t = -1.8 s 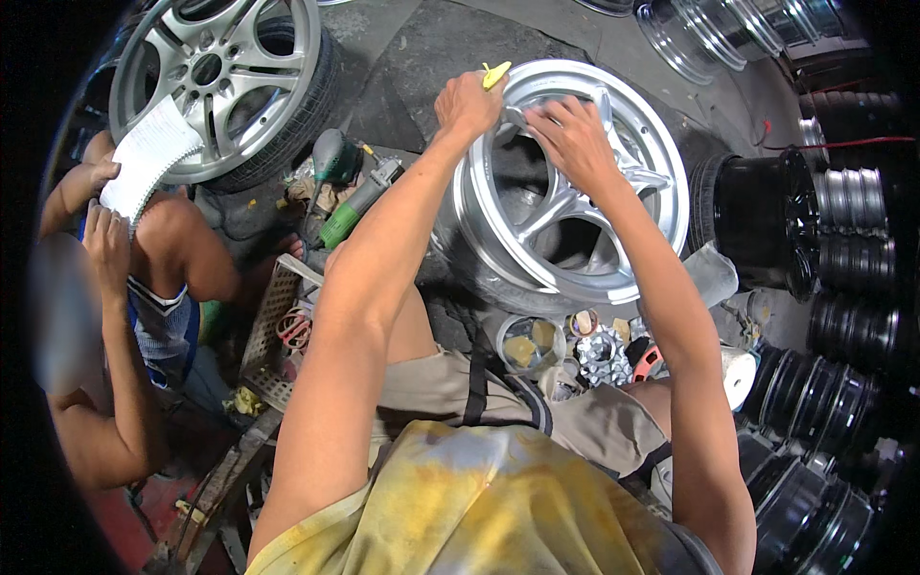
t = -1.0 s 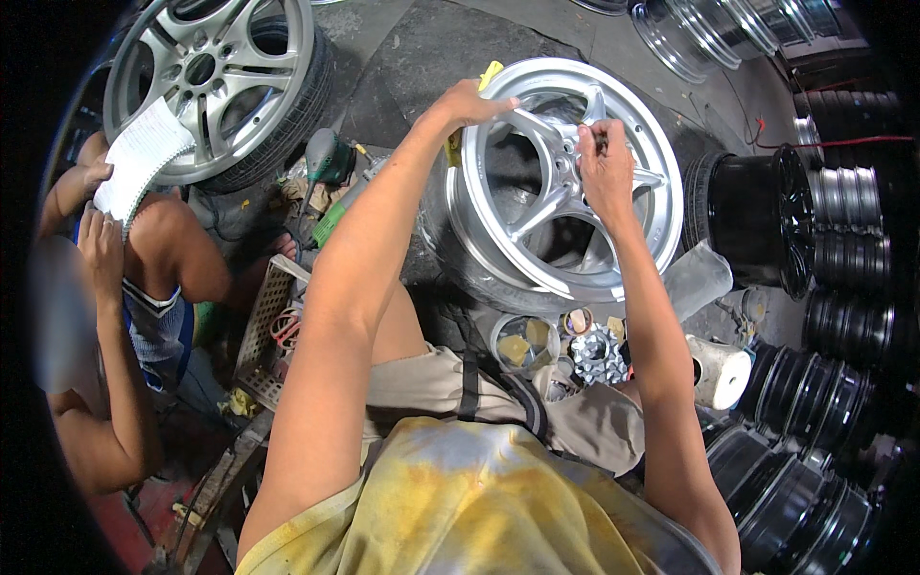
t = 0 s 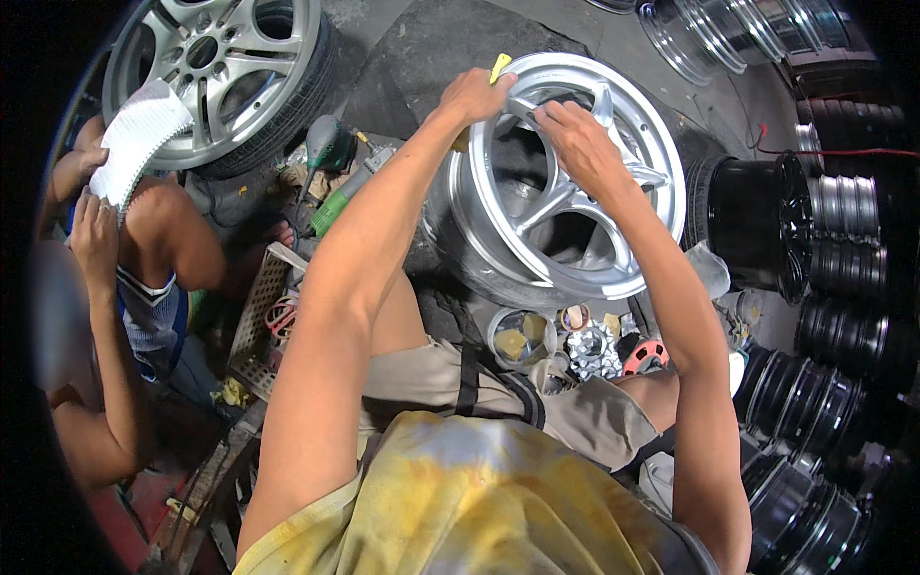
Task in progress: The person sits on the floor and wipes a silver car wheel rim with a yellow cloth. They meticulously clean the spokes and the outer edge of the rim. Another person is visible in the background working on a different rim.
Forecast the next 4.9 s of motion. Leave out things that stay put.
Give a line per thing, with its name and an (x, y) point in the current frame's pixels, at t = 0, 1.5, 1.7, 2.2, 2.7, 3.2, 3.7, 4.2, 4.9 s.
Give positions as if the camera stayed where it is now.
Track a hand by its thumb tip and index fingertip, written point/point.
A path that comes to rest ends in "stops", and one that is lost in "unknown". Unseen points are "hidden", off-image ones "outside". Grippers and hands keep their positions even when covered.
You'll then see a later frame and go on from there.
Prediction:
silver five-spoke wheel rim: (569, 177) (610, 215) (608, 197) (602, 200) (569, 232) (582, 263) (578, 241) (567, 223) (565, 224)
yellow cloth: (499, 68) (569, 269) (569, 292) (564, 290) (563, 343) (564, 308) (533, 122) stops
small dark sandpaper piece: (529, 109) hidden hidden hidden hidden (582, 303) (630, 313) (639, 292) (569, 261)
left hand: (515, 78)/(488, 88) (553, 283)/(564, 257) (546, 285)/(570, 269) (540, 276)/(550, 272) (545, 333)/(557, 322) (543, 314)/(545, 292) (527, 132)/(517, 113) (546, 139)/(499, 128) (541, 132)/(502, 123)
right hand: (558, 137)/(545, 118) (500, 314)/(505, 310) (488, 320)/(486, 322) (490, 319)/(495, 321) (524, 318)/(528, 311) (580, 301)/(585, 303) (630, 313)/(635, 307) (641, 293)/(637, 281) (544, 262)/(559, 260)

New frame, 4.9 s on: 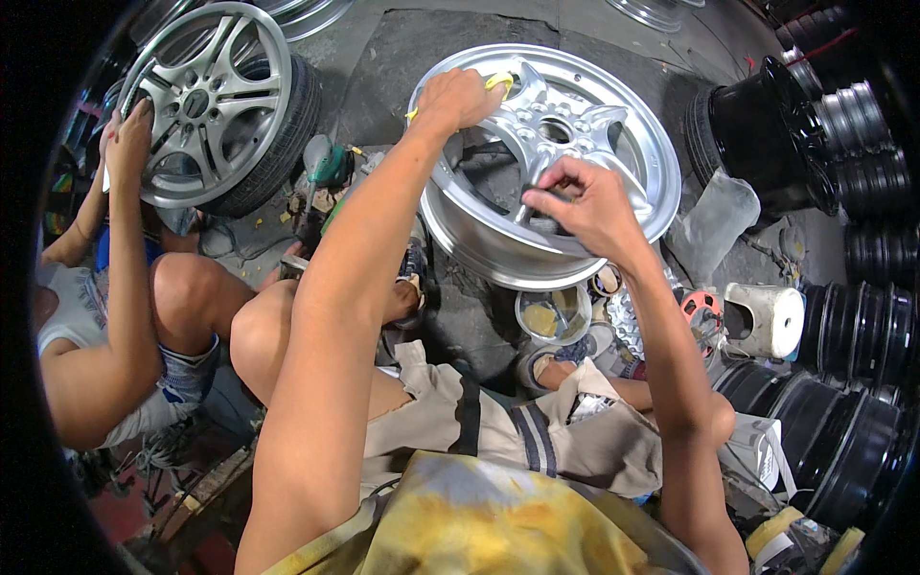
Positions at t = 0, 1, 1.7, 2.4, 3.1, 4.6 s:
yellow cloth: (497, 82) (492, 84) (490, 84) (493, 84) (497, 83) (668, 573)
small dark sandpaper piece: (558, 188) (552, 178) (528, 199) (547, 178) (543, 178) (608, 171)
left hand: (504, 88)/(469, 95) (498, 87)/(460, 95) (497, 89)/(460, 97) (500, 90)/(463, 95) (502, 91)/(466, 95) (620, 549)/(667, 558)
right hand: (531, 196)/(547, 191) (526, 197)/(543, 191) (512, 210)/(529, 201) (527, 196)/(545, 192) (525, 195)/(543, 192) (591, 166)/(603, 177)

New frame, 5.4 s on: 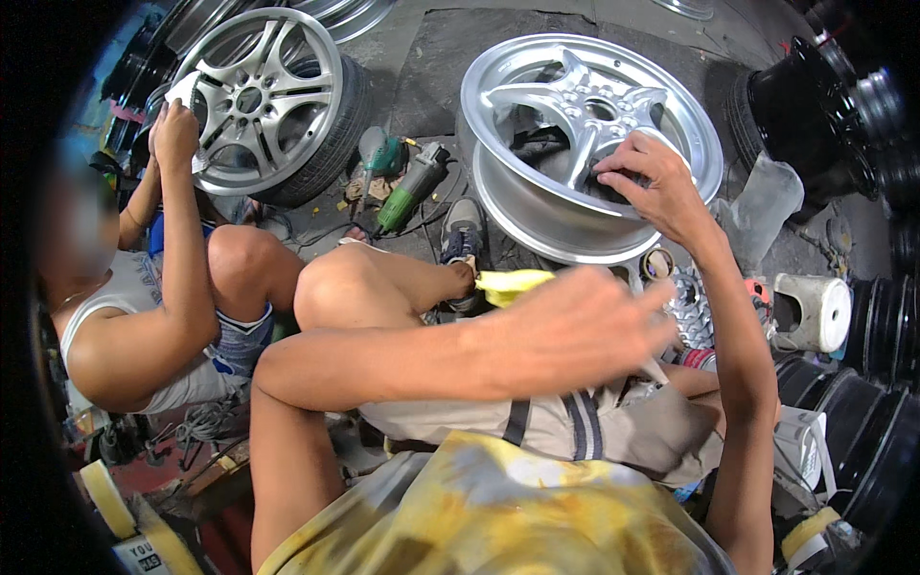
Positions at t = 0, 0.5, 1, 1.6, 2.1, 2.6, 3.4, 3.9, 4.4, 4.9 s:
yellow cloth: (513, 286) (508, 263) (507, 273) (508, 277) (507, 279) (506, 277) stops
small dark sandpaper piece: (604, 172) (581, 177) (589, 171) (583, 179) (577, 182) (581, 178) (583, 179) (586, 173) (589, 164) (592, 163)
left hand: (627, 350)/(648, 325) (585, 281)/(596, 245) (582, 296)/(573, 286) (579, 299)/(570, 291) (579, 302)/(570, 293) (578, 298)/(568, 292) (574, 300)/(568, 293) (570, 301)/(568, 294) (566, 301)/(563, 292) (565, 299)/(564, 288)
right hand: (610, 178)/(607, 168) (595, 183)/(587, 173) (600, 180)/(591, 170) (595, 182)/(588, 174) (594, 181)/(584, 174) (596, 177)/(588, 168) stops

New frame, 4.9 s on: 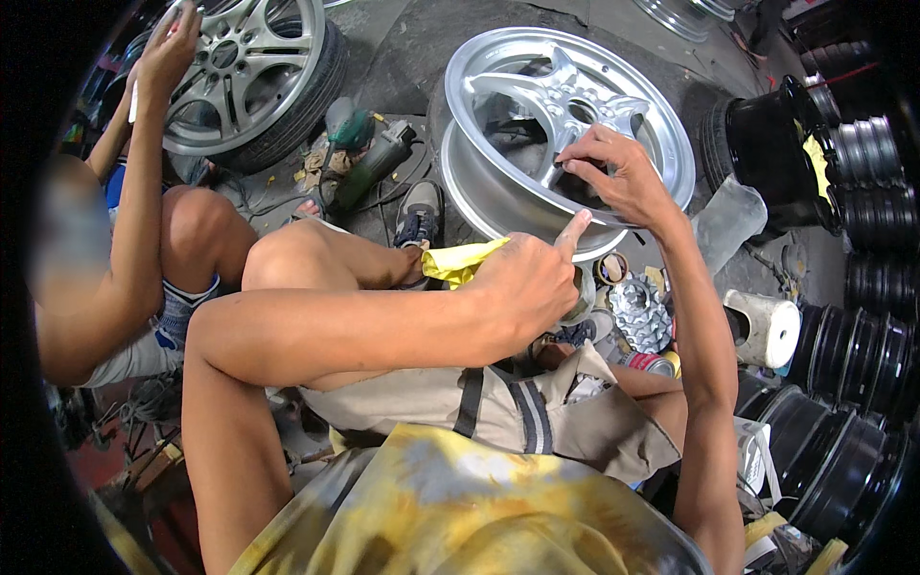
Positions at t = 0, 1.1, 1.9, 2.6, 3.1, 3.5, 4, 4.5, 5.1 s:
yellow cloth: (459, 263) (520, 245) (520, 132) (515, 156) (518, 159) (515, 161) (518, 161) (518, 159) (526, 162)
small dark sandpaper piece: (563, 162) (579, 145) (573, 148) (560, 153) (552, 159) (555, 161) (553, 168) (556, 153) (608, 139)
left hand: (522, 296)/(521, 285) (560, 206)/(544, 191) (486, 136)/(495, 121) (469, 174)/(493, 160) (472, 173)/(491, 158) (469, 172)/(493, 159) (471, 173)/(496, 157) (473, 174)/(492, 158) (521, 199)/(508, 160)
right hand: (569, 177)/(561, 167) (589, 147)/(583, 141) (567, 154)/(574, 152) (556, 160)/(574, 159) (548, 168)/(566, 166) (557, 166)/(574, 168) (550, 165)/(569, 165) (546, 163)/(565, 162) (601, 138)/(617, 144)

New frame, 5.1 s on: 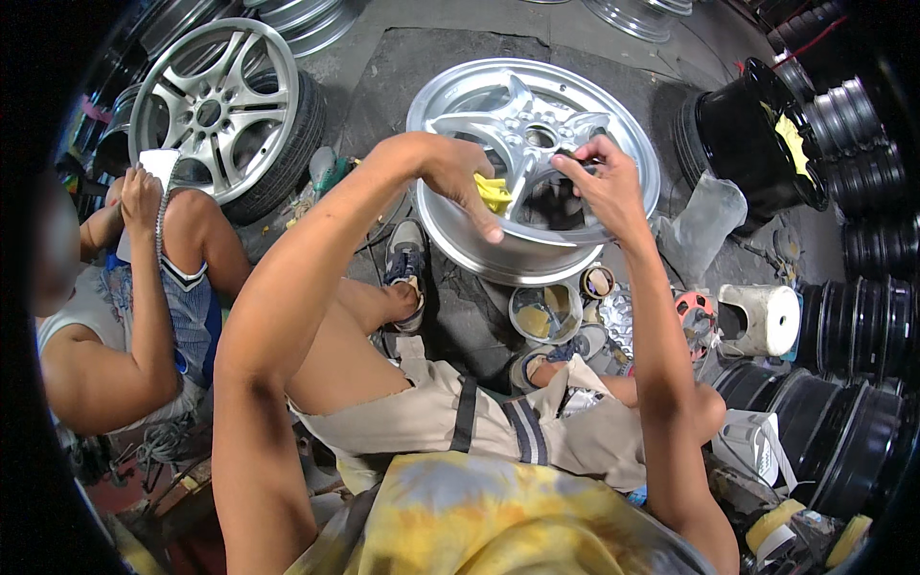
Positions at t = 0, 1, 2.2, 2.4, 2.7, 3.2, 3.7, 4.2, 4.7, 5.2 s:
silver five-spoke wheel rim: (533, 162) (528, 166) (537, 168) (526, 171) (527, 178) (531, 179) (541, 182) (539, 190) (532, 192) (526, 183)
yellow cloth: (492, 193) (430, 141) (473, 135) (422, 131) (414, 137) (415, 135) (423, 235) (507, 202) (445, 95) (444, 85)
small dark sandpaper piece: (569, 158) (637, 163) (629, 184) (614, 210) (607, 239) (598, 263) (662, 202) (653, 217) (679, 267) hidden
left hand: (489, 229)/(477, 192) (461, 147)/(431, 132) (505, 116)/(471, 101) (443, 97)/(413, 87) (438, 99)/(405, 102) (438, 98)/(412, 106) (426, 181)/(407, 189) (500, 220)/(488, 199) (444, 102)/(415, 90) (448, 98)/(413, 90)
right hand: (562, 158)/(579, 161) (620, 155)/(631, 162) (610, 175)/(627, 180) (601, 202)/(616, 207) (593, 223)/(608, 231) (591, 239)/(597, 251) (649, 184)/(653, 192) (639, 205)/(648, 215) (668, 247)/(668, 254) (538, 319)/(549, 307)

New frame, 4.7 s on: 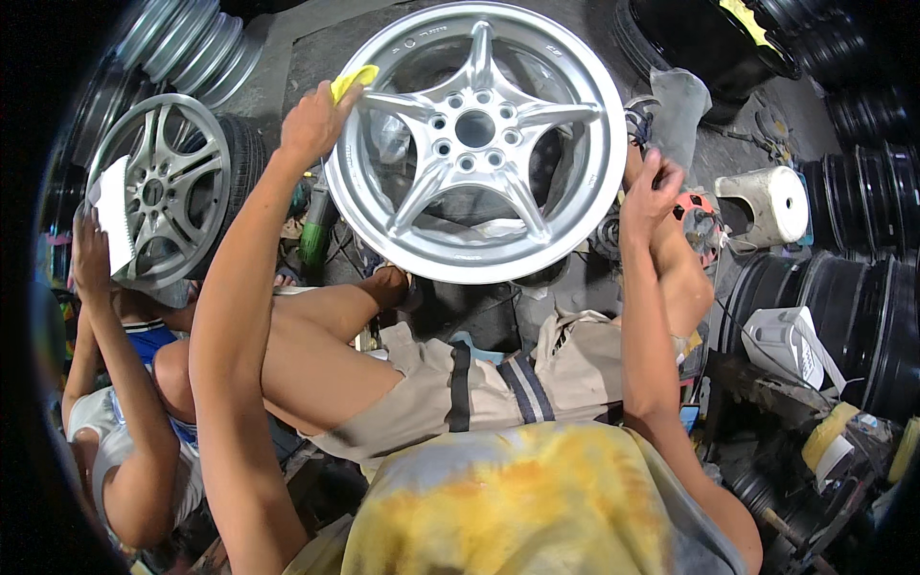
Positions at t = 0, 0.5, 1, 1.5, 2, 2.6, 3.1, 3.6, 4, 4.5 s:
yellow cloth: (354, 81) (356, 71) (356, 75) (331, 151) (332, 182) (342, 190) (330, 184) (312, 196) (302, 172) (284, 118)
left hand: (354, 87)/(325, 88) (362, 82)/(330, 88) (363, 82)/(330, 101) (355, 136)/(348, 164) (361, 169)/(356, 185) (371, 184)/(360, 202) (361, 179)/(329, 199) (343, 197)/(314, 204) (313, 164)/(315, 169) (278, 99)/(274, 100)
right hand: (639, 154)/(643, 162) (532, 267)/(540, 251) (587, 202)/(578, 207) (624, 108)/(599, 124) (544, 262)/(540, 246) (543, 253)/(542, 234) (545, 249)/(543, 235) (541, 261)/(541, 237) (536, 260)/(539, 241) (536, 267)/(537, 244)

